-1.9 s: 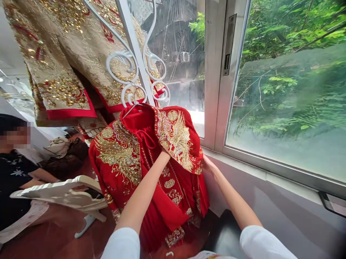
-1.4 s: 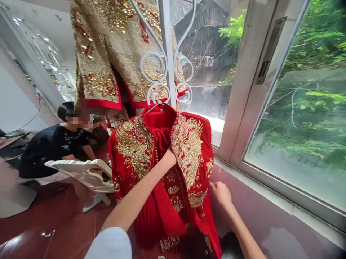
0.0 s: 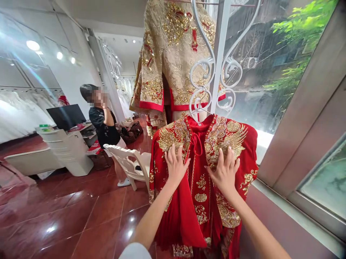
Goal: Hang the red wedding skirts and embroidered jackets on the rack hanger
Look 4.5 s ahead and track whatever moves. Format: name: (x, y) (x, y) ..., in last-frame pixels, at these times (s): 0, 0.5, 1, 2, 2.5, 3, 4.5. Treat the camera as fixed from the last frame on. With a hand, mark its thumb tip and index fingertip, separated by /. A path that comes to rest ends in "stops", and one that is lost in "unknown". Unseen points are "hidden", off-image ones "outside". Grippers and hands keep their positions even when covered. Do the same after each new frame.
red jacket with gold embroidery: (201, 165) (200, 161) (203, 164) (202, 160) (201, 157) (201, 157) (200, 153)
left hand: (187, 157)/(178, 146) (183, 171)/(181, 177) (201, 171)/(202, 173) (182, 197)/(182, 205) unknown
right hand: (210, 162)/(223, 148) (213, 173)/(219, 174) (213, 184)/(220, 194) (214, 192)/(217, 202) (193, 181)/(194, 186) (220, 214)/(232, 213) (205, 223)/(208, 224)

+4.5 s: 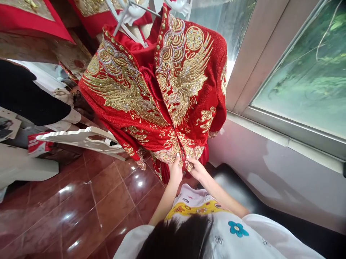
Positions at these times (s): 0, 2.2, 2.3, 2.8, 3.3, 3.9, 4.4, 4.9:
red jacket with gold embroidery: (165, 101) (165, 99) (164, 101) (167, 104) (168, 110) (165, 108) stops
right hand: (185, 158)/(188, 158) (179, 159)/(182, 164) (177, 155)/(182, 161) (178, 154)/(179, 158) (171, 147)/(172, 149) (175, 158)/(177, 162) (174, 159)/(171, 162) (183, 159)/(185, 162)

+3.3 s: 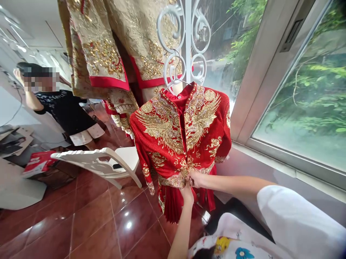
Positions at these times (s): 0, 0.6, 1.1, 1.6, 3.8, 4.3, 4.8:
left hand: (189, 179)/(186, 178) (190, 182)/(192, 192) (189, 184)/(188, 186) (188, 187)/(189, 186) (193, 181)/(191, 179) (193, 183)/(189, 180) (189, 183)/(190, 184)
right hand: (183, 172)/(183, 174) (190, 182)/(191, 188) (187, 185)/(185, 188) (196, 185)/(198, 189) (193, 181)/(197, 183) stops

